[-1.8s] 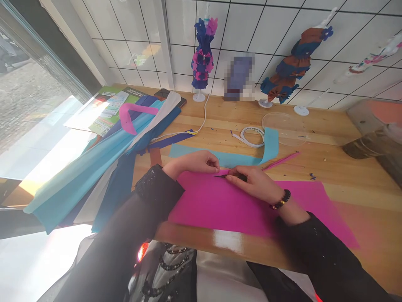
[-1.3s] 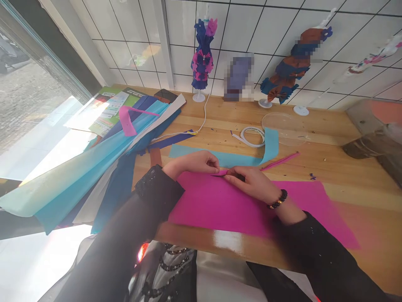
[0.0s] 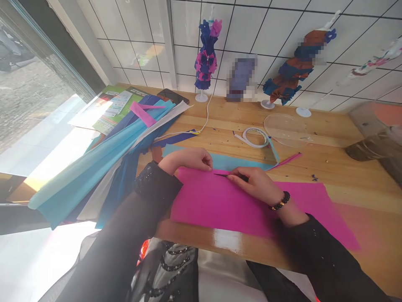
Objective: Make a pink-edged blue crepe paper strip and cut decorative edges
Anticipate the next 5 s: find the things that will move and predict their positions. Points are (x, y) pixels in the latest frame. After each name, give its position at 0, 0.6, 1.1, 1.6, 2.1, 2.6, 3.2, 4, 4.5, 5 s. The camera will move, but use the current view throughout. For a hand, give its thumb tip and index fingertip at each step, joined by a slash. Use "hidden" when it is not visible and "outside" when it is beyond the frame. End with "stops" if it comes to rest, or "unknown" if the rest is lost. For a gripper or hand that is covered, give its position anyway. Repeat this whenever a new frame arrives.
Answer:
large pink crepe paper sheet: (249, 208) (247, 209) (246, 208) (245, 209) (245, 208) (244, 209) (243, 209) stops
black and yellow thread snips: (241, 176) (235, 175) (228, 174) (229, 175) (230, 175) (229, 175) (222, 173) stops
narrow pink crepe paper strip: (280, 164) (280, 164) (278, 165) (274, 167) (271, 169) (268, 170) (263, 173) stops
left hand: (209, 171)/(210, 172) (209, 171)/(211, 173) (209, 172)/(210, 173) (210, 172)/(210, 174) (205, 171)/(207, 172) (201, 171)/(202, 172) (202, 171)/(202, 172) (202, 172)/(201, 173) (199, 172)/(200, 172) (188, 171)/(189, 173)
right hand: (231, 177)/(229, 180) (225, 177)/(223, 178) (218, 176)/(219, 179) (218, 176)/(218, 178) (219, 176)/(219, 179) (219, 177)/(218, 179) (211, 175)/(212, 178) stops

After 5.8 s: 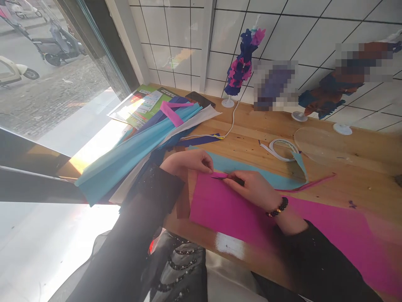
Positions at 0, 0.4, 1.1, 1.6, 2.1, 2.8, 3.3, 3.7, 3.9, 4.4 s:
large pink crepe paper sheet: (263, 221) (260, 222) (259, 224) (258, 223) (258, 223) (255, 224) (252, 225) stops
black and yellow thread snips: (237, 180) (234, 179) (234, 180) (234, 180) (234, 180) (231, 180) (224, 178) stops
narrow pink crepe paper strip: (286, 190) (283, 191) (282, 191) (281, 191) (281, 192) (278, 193) (274, 191) stops
right hand: (227, 180)/(227, 184) (224, 179)/(223, 181) (224, 180)/(223, 183) (224, 180)/(223, 182) (224, 181)/(223, 182) (221, 180)/(221, 184) (215, 178)/(216, 181) stops

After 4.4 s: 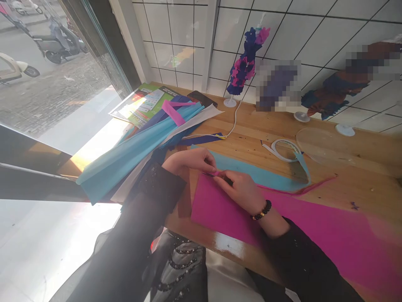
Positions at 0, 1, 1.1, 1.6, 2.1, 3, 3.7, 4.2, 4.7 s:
large pink crepe paper sheet: (256, 226) (318, 232) (318, 232) (318, 232) (318, 232) (318, 232) (318, 232) (318, 232) (310, 230)
black and yellow thread snips: (227, 180) (372, 242) (376, 244) (395, 259) (395, 259) (395, 259) (395, 259) outside outside
narrow pink crepe paper strip: (278, 191) (286, 190) (294, 192) (318, 240) (303, 215) (275, 204) stops
left hand: (215, 173)/(214, 174) (232, 183)/(227, 184) (242, 196)/(238, 199) (301, 284)/(310, 297) (224, 190)/(218, 191) (206, 164)/(201, 163) (219, 179)/(217, 166) (232, 187)/(229, 185) (230, 186)/(230, 185)
right hand: (218, 179)/(217, 179) (357, 237)/(360, 235) (355, 235)/(360, 228) (329, 234)/(313, 220) outside/(400, 232) (332, 210)/(308, 193) (367, 224)/(356, 212) (395, 261)/(376, 252) (394, 277)/(385, 255)

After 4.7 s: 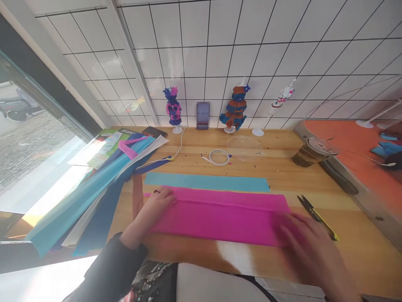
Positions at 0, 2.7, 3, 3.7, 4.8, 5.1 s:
large pink crepe paper sheet: (217, 216) (116, 176) stops
narrow pink crepe paper strip: (217, 204) (97, 238) (130, 226) (209, 202) (190, 203) (201, 205)
left hand: (173, 199)/(177, 199) (77, 231)/(87, 221) (82, 218)/(94, 210) (156, 199)/(162, 199) (156, 195)/(163, 195) (157, 199)/(163, 199)

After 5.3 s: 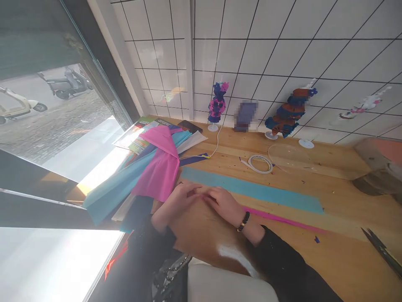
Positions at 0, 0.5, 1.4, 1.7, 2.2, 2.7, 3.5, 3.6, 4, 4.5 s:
narrow pink crepe paper strip: (246, 210) (219, 192) (241, 207) (242, 207) stops
light blue crepe paper strip: (248, 190) (248, 190) (248, 190) (255, 189) (262, 191) (252, 191) stops
white tape roll: (260, 164) (260, 164) (260, 164) (260, 164) (260, 164) (260, 164) (254, 166) (250, 172) (229, 184) (228, 188)
left hand: (200, 194)/(204, 190) (193, 186)/(196, 182) (202, 197)/(204, 189) (202, 195)/(204, 188) (205, 201)/(209, 191) (205, 200)/(209, 191) (197, 186)/(197, 177) (202, 193)/(202, 182) (210, 208)/(213, 198) (208, 200)/(210, 202)
right hand: (205, 197)/(203, 199) (224, 193)/(221, 195) (284, 211)/(286, 203) (288, 210)/(289, 203) (305, 210)/(310, 205) (297, 203)/(300, 192) (256, 183)/(251, 178) (252, 191)/(246, 186) (238, 204)/(228, 200) (235, 207)/(225, 204)

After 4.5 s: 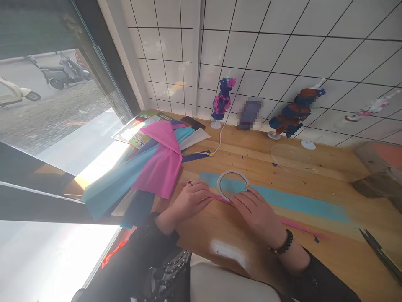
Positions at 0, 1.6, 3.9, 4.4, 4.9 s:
white tape roll: (233, 186) (262, 197) hidden hidden hidden
left hand: (212, 198)/(214, 200) (199, 178)/(197, 183) stops
right hand: (240, 205)/(229, 202) (267, 203)/(252, 204) (279, 204)/(253, 200) (266, 202)/(250, 200) (256, 198)/(247, 200)

